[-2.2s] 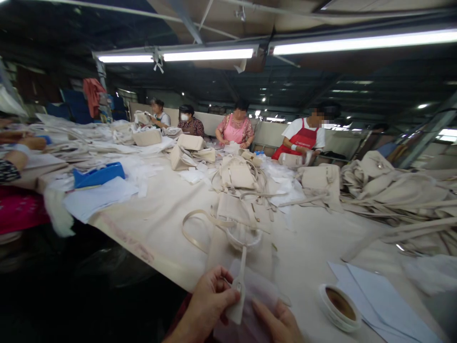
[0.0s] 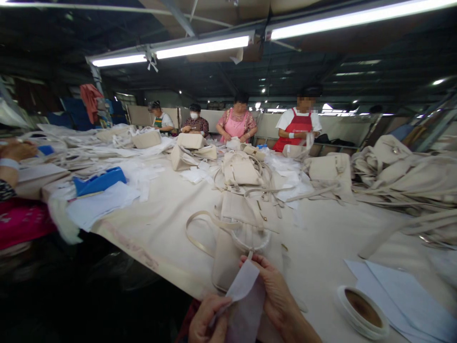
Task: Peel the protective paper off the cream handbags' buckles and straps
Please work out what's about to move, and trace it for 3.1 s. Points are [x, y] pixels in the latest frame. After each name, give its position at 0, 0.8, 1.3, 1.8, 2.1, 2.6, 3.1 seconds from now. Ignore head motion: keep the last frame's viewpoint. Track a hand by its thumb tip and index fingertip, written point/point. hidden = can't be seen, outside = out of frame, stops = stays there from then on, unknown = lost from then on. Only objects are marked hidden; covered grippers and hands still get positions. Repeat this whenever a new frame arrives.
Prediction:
large white protective paper sheet: [244, 300] [255, 298] [267, 296] [268, 295] stops
right hand: [246, 259]/[248, 258] [248, 259]/[249, 254] [270, 303]/[276, 303] [271, 295]/[275, 310] [271, 292]/[276, 301] [278, 301]/[278, 303] [276, 302]/[273, 299]

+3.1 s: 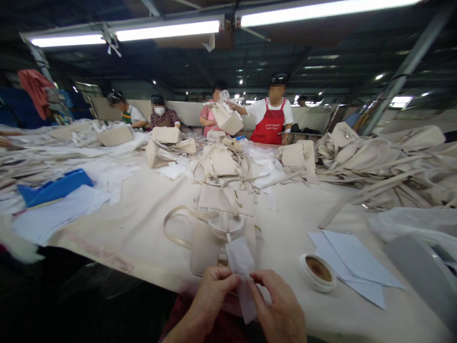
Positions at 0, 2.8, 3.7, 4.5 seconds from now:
large white protective paper sheet: [243, 276] [233, 279] [219, 267] [225, 247]
left hand: [247, 276]/[247, 287] [234, 258]/[238, 270] [220, 288]/[223, 294] [223, 255]/[225, 253]

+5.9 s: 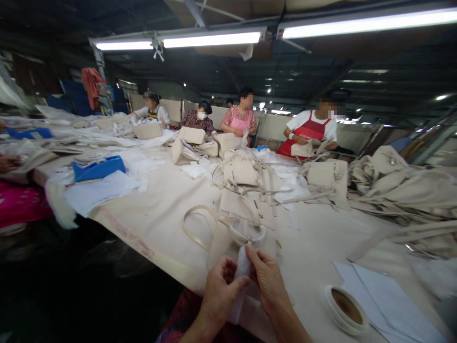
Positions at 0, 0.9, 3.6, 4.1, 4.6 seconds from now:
large white protective paper sheet: [241, 281] [241, 259] hidden [239, 266] [243, 262]
left hand: [246, 279]/[239, 275] [236, 259]/[243, 260] unknown
right hand: [247, 243]/[251, 262] [243, 256]/[247, 252] outside unknown

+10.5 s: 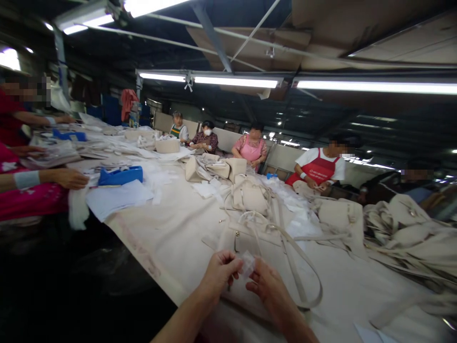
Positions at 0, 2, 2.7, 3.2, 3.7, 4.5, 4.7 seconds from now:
cream handbag: [258, 265] hidden [254, 276] [253, 271] stops
small white protective paper piece: [246, 264] hidden [236, 246] [235, 244] [234, 247] stops
right hand: [252, 258]/[246, 265] [249, 268]/[249, 254] [238, 243]/[243, 242] [237, 240]/[243, 237] [236, 240]/[241, 239] stops

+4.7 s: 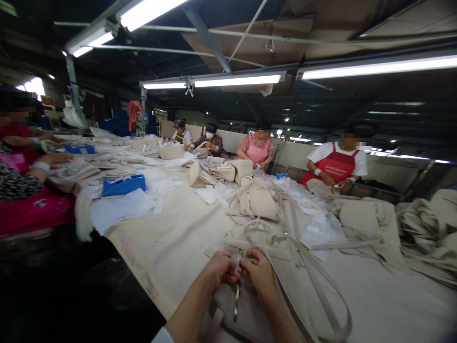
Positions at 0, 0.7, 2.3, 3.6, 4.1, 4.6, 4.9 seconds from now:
cream handbag: [261, 294] [260, 295] [260, 296] hidden [257, 279] [263, 291] [261, 286]

